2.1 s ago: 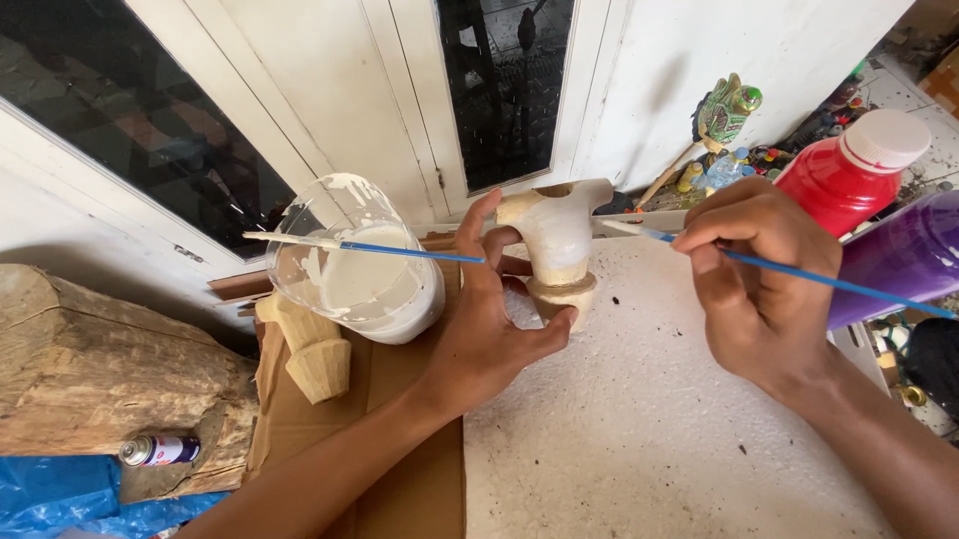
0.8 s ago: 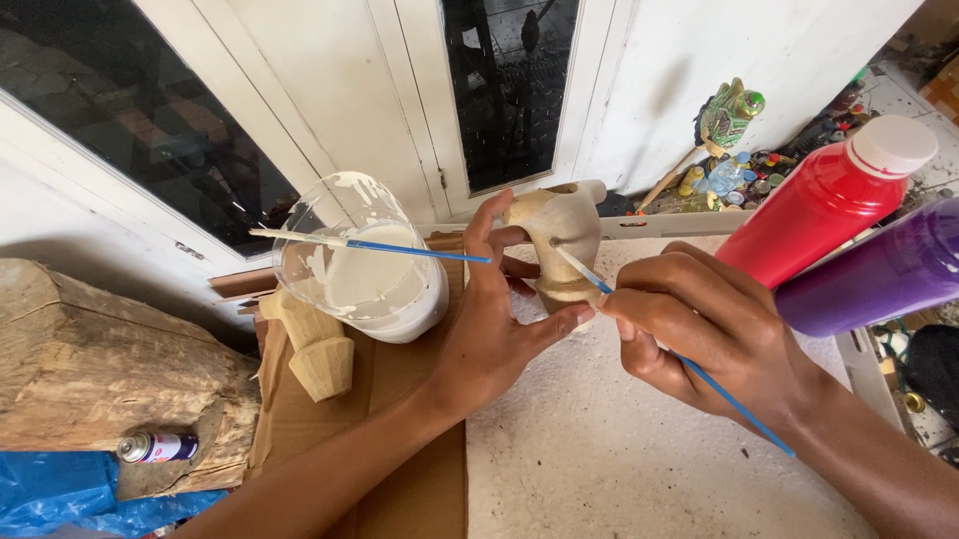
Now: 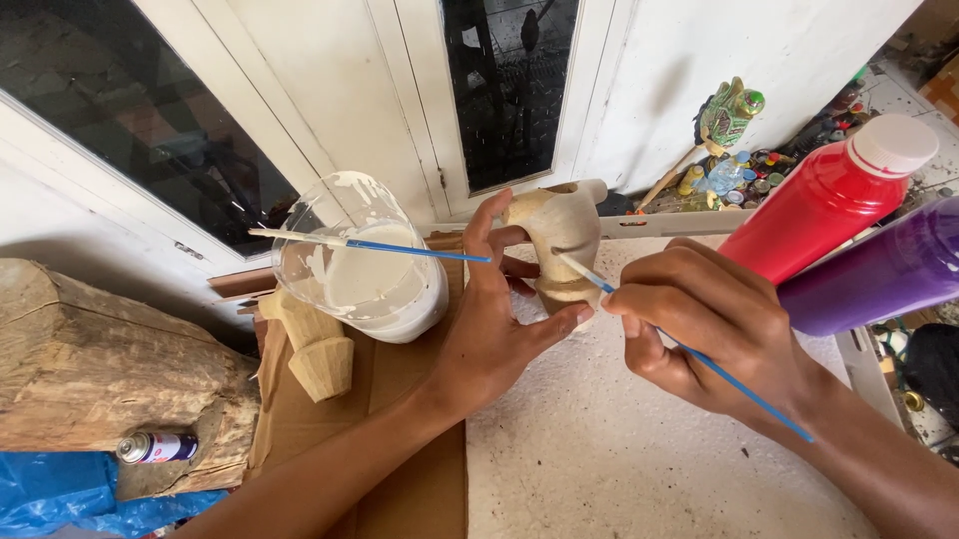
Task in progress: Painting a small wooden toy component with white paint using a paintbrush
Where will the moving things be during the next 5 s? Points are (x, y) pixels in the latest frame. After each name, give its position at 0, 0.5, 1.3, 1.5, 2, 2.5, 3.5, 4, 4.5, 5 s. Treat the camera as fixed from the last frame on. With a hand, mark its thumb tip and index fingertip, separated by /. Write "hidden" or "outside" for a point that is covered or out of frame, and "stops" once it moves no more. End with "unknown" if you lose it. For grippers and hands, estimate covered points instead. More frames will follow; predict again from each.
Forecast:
blue-handled paintbrush: (682, 346) (685, 343) (686, 332) (671, 320) (687, 324) (673, 333) (760, 245) (695, 281) (692, 298) (734, 306)
right hand: (629, 316)/(616, 303) (632, 308)/(621, 297) (634, 301)/(619, 291) (626, 293)/(610, 281) (635, 294)/(621, 284) (625, 306)/(609, 290) (705, 219)/(678, 221) (644, 263)/(620, 250) (641, 276)/(614, 261) (671, 265)/(645, 266)

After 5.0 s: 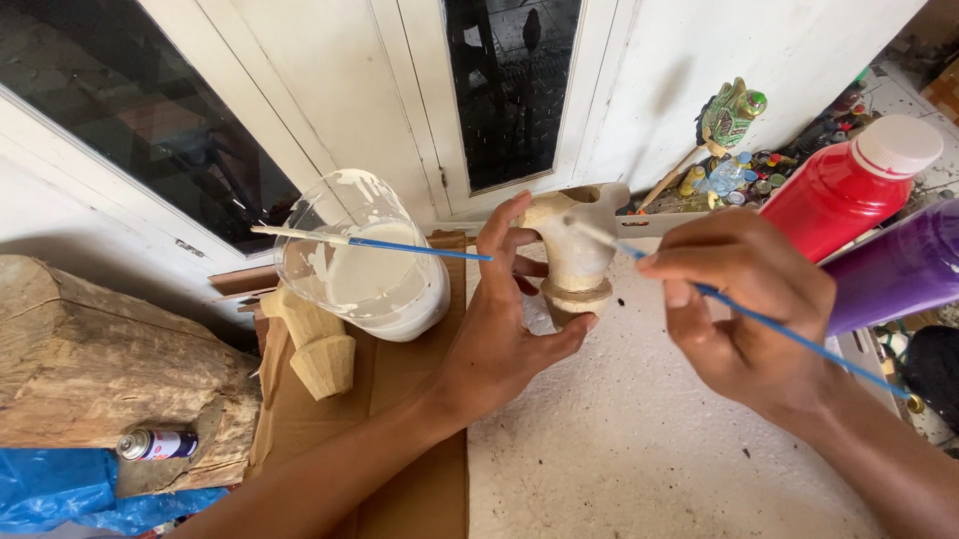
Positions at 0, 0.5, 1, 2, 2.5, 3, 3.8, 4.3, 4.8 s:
blue-handled paintbrush: (736, 307) (778, 279) (784, 272) (770, 259) (673, 348) (616, 178) (480, 153) (502, 140) (470, 154)
partly white-painted wooden toy piece: (577, 252) (574, 252) (571, 252) (577, 252) (578, 259) (579, 279) (563, 282) (570, 283) (562, 286)
left hand: (592, 319)/(525, 199) (586, 318)/(520, 197) (582, 321)/(516, 197) (587, 320)/(516, 193) (593, 334)/(512, 194) (573, 349)/(528, 207) (558, 358)/(539, 219) (565, 357)/(539, 217) (564, 353)/(517, 217)
right hand: (673, 265)/(647, 267) (710, 237)/(685, 245) (713, 236)/(687, 245) (716, 234)/(722, 227) (668, 353)/(624, 311) (584, 189)/(592, 163) (459, 165)/(457, 153) (488, 144)/(484, 150) (454, 169)/(453, 166)

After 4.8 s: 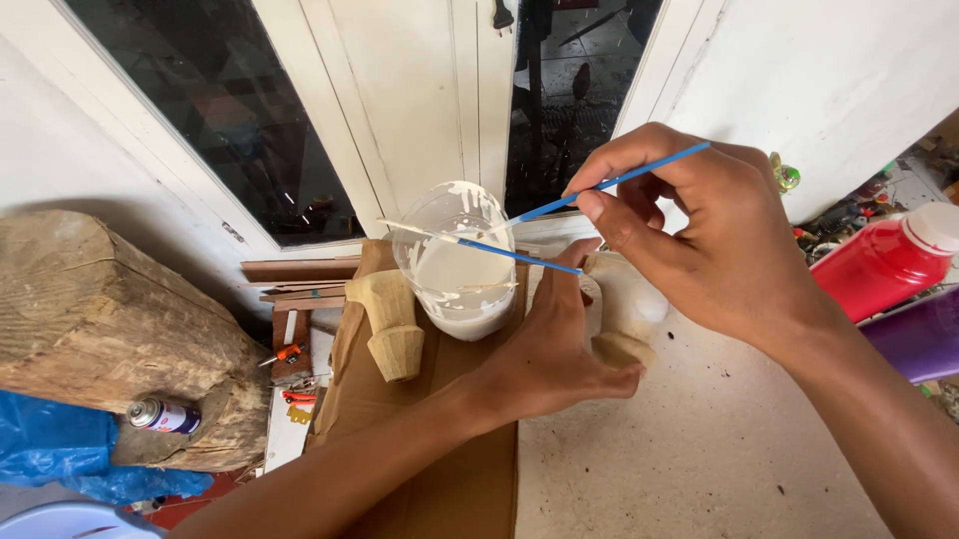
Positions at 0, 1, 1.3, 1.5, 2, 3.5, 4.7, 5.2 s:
blue-handled paintbrush: (599, 186) (542, 202) (531, 211) (529, 215) (521, 220) (539, 209) (628, 203) (632, 207)
left hand: (635, 371)/(597, 247) (642, 470)/(638, 315) (649, 478)/(629, 328) (652, 481)/(626, 327) (651, 483)/(627, 327) (651, 483)/(627, 328) (649, 406)/(619, 290) (639, 375)/(605, 270)
right hand: (582, 195)/(583, 193) (537, 204)/(533, 209) (529, 211)/(516, 210) (525, 219)/(519, 212) (518, 224)/(512, 220) (541, 207)/(538, 208) (636, 194)/(640, 196) (652, 194)/(653, 201)

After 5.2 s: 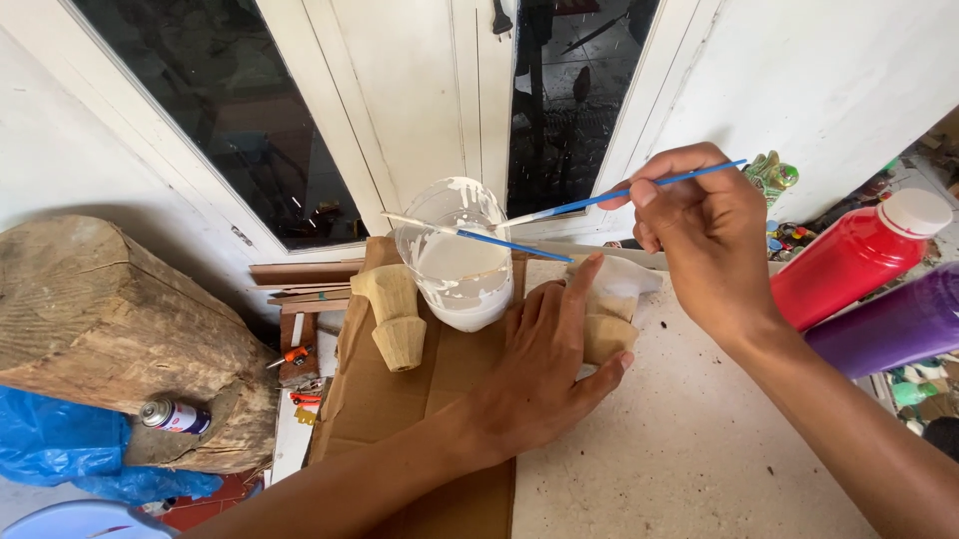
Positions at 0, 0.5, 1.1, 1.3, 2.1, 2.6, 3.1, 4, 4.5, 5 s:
blue-handled paintbrush: (617, 195) (617, 200) (610, 199) (610, 200) (611, 202) (611, 208) (625, 199) (737, 161) (818, 248) (791, 267)
partly white-painted wooden toy piece: (614, 307) (617, 306) (622, 301) (623, 300) (627, 289) (627, 287) (626, 284) (641, 278) (635, 293) (625, 301)
left hand: (627, 355)/(596, 257) (629, 353)/(598, 265) (620, 351)/(603, 263) (620, 344)/(604, 266) (615, 320)/(598, 256) (625, 327)/(596, 250) (618, 338)/(604, 252) (639, 340)/(613, 253) (631, 353)/(617, 270) (645, 352)/(617, 285)
right hand: (635, 182)/(636, 188) (623, 200)/(614, 199) (611, 197)/(617, 201) (612, 198)/(618, 202) (611, 200)/(613, 198) (600, 210)/(600, 206) (606, 197)/(605, 201) (749, 150)/(755, 160) (834, 246)/(839, 241) (814, 271)/(810, 260)

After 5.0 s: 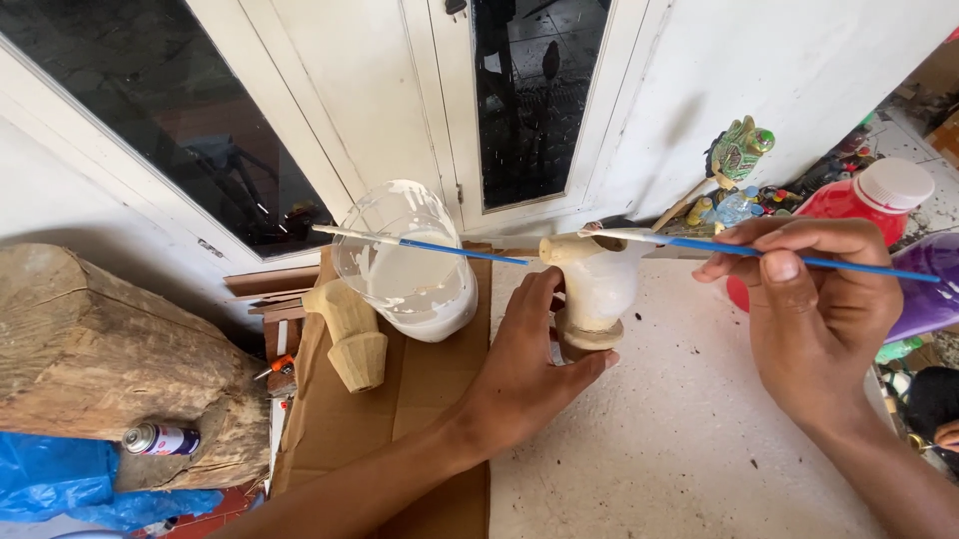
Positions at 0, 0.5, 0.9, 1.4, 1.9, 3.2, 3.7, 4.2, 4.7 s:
blue-handled paintbrush: (758, 253) (762, 243) (759, 259) (769, 249) (738, 210) (777, 237) (775, 239) (755, 244) (769, 237)
left hand: (613, 353)/(582, 281) (624, 353)/(594, 280) (633, 372)/(594, 295) (626, 345)/(591, 267) (624, 344)/(590, 266) (622, 347)/(577, 250) (621, 346)/(540, 222) stops
right hand: (782, 257)/(778, 243) (773, 245)/(774, 233) (756, 261)/(782, 244) (737, 244)/(760, 241) (691, 209)/(715, 204) (714, 223)/(747, 230) (708, 227)/(739, 232) (693, 238)/(727, 237) (709, 223)/(742, 227)

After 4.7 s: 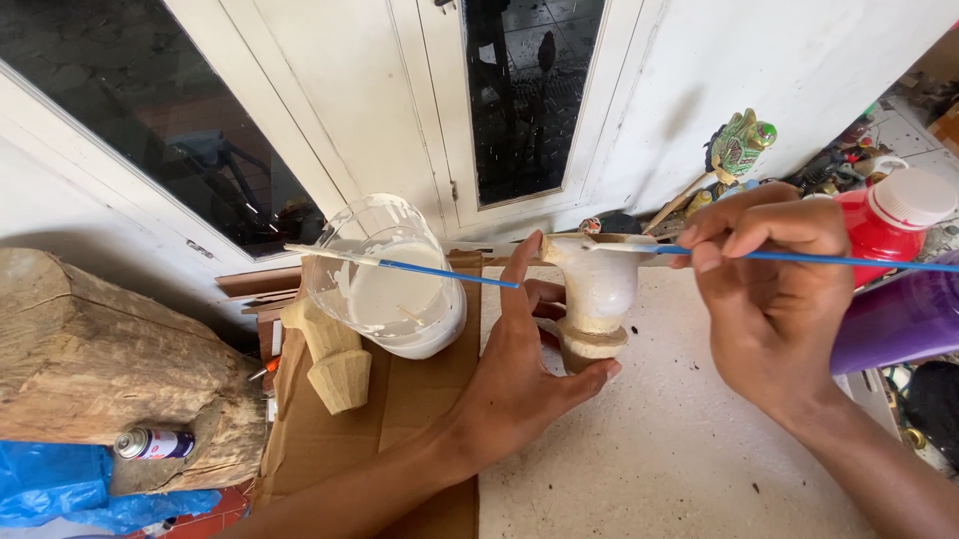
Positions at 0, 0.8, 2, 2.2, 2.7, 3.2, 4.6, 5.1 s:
blue-handled paintbrush: (775, 258) (720, 279) (703, 320) (699, 327) (667, 347) (684, 325) (751, 263) (777, 265)
right hand: (709, 240)/(745, 246) (660, 273)/(685, 269) (640, 298)/(650, 306) (642, 297)/(647, 307) (619, 329)/(612, 324) (630, 307)/(633, 304) (682, 252)/(708, 238) (702, 246)/(733, 234)

